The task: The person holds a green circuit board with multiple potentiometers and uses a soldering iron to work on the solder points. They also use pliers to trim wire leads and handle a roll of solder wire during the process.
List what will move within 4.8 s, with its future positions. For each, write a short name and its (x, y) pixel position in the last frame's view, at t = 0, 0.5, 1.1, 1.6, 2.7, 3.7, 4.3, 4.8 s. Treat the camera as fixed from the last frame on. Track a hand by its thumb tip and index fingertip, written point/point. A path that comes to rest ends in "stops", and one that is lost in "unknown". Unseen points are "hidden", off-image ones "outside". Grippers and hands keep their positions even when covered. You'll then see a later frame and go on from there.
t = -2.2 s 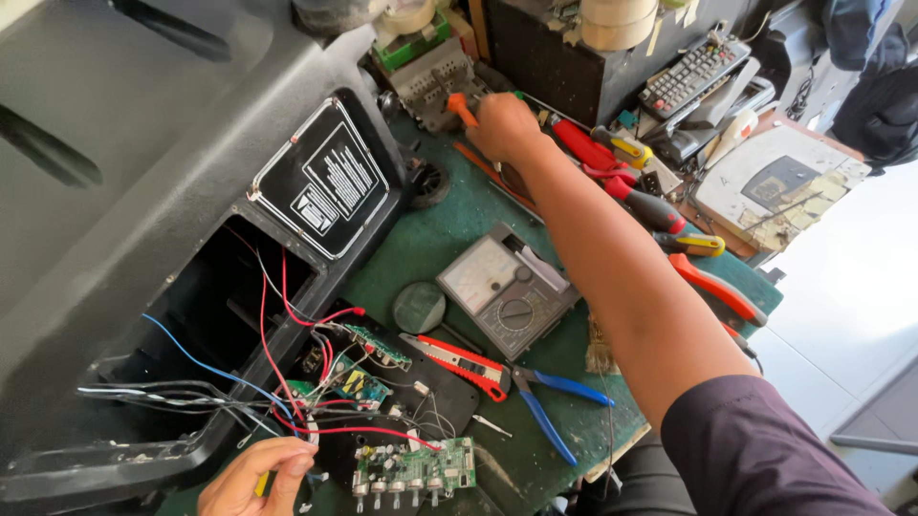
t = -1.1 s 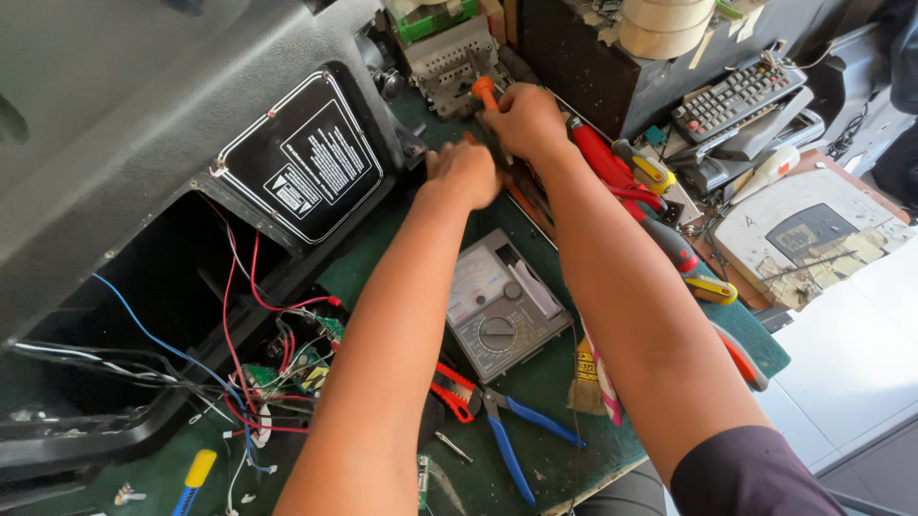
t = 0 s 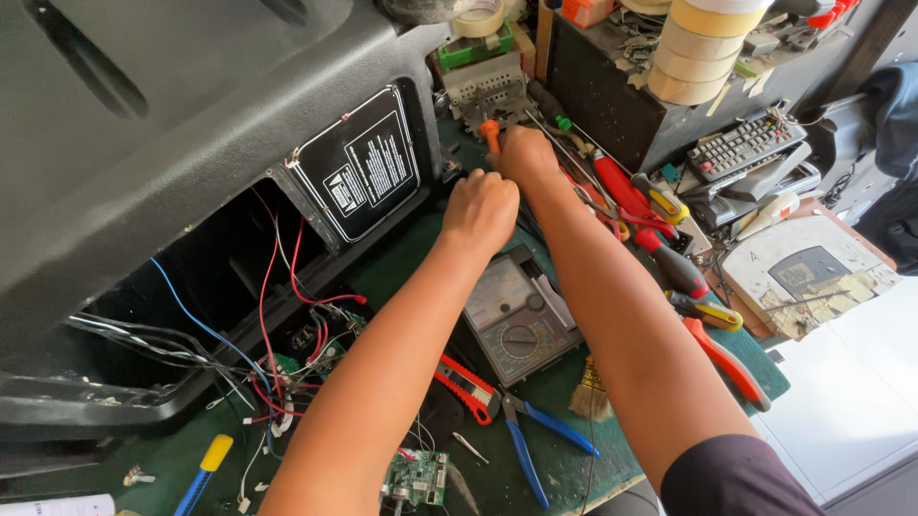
green circuit board with potentiometers: (412, 477) (412, 477) (412, 477) (412, 477) (412, 477) (372, 471) (292, 451) (284, 430)
orange soldering iron: (495, 146) (498, 153) hidden hidden hidden hidden (470, 186) (470, 186)
small black electronic component: hidden hidden hidden hidden outside (441, 451) (432, 463) (237, 430)
left hand: (499, 208)/(500, 211) (485, 214)/(478, 215) (303, 355)/(311, 336) outside outside (311, 501)/(304, 491) (227, 466)/(220, 439) (223, 431)/(225, 401)
right hand: (494, 152)/(505, 159) (486, 153)/(513, 154) (473, 254)/(493, 247) (336, 500)/(338, 473) outside (448, 466)/(460, 457) (438, 464)/(440, 439) (247, 435)/(244, 418)

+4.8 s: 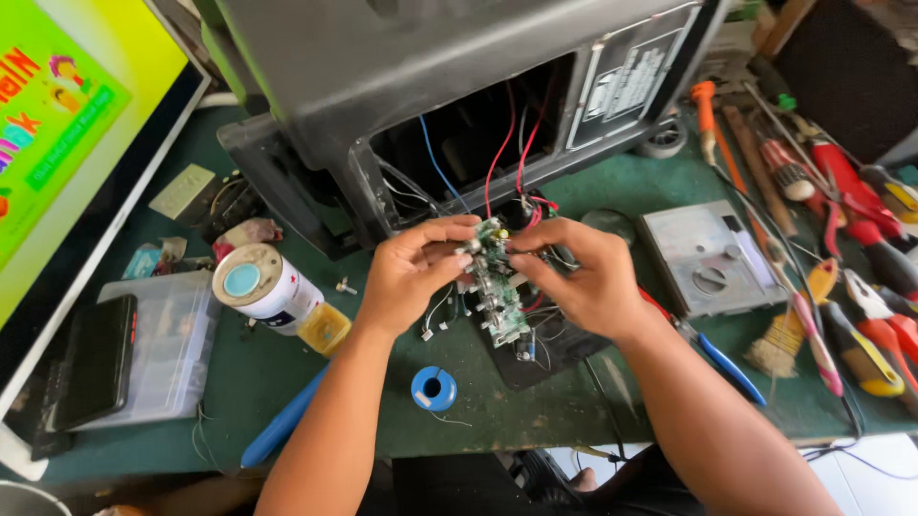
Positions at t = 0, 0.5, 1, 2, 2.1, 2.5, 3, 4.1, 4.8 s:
green circuit board with potentiometers: (495, 284) (486, 315) (479, 285) (483, 278) (484, 279) (483, 280) (489, 280) (488, 277) (498, 283)
small black electronic component: (508, 252) (500, 270) (530, 253) (515, 265) (517, 263) (516, 265) (520, 263) stops
left hand: (470, 259)/(475, 237) (498, 303)/(482, 260) (477, 275)/(464, 238) (480, 263)/(479, 224) (477, 265)/(477, 226) (494, 279)/(480, 228) (505, 279)/(490, 225) (512, 279)/(495, 224) (518, 303)/(493, 243)
right hand: (513, 259)/(517, 244) (510, 274)/(511, 258) (534, 258)/(541, 239) (519, 272)/(525, 263) (522, 270)/(528, 260) (526, 270)/(531, 260) (527, 272)/(531, 258) (524, 273)/(526, 255) (529, 263)/(534, 258)

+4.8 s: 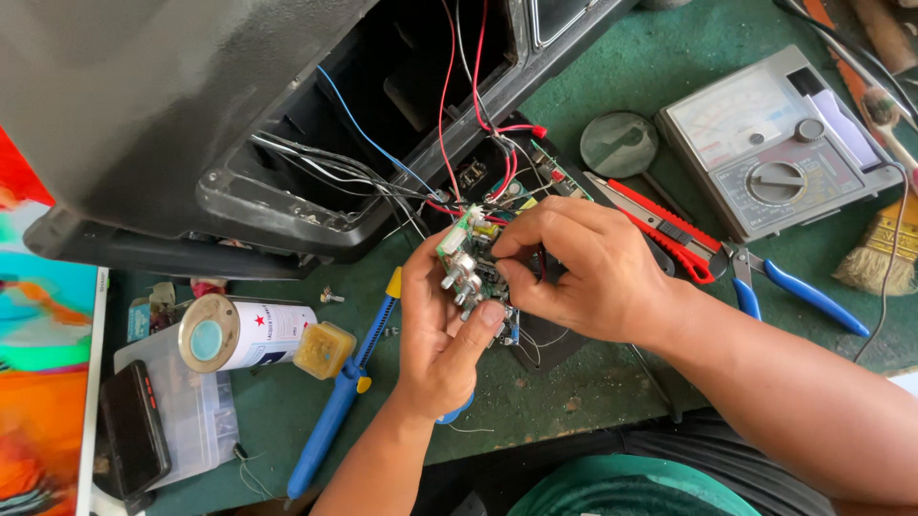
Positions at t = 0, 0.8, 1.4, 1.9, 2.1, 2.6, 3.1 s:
left hand: (497, 307)/(450, 231) (490, 315)/(449, 242) (497, 319)/(448, 248) (496, 330)/(451, 246) (498, 330)/(452, 246) (495, 326)/(457, 260) (487, 329)/(449, 255)

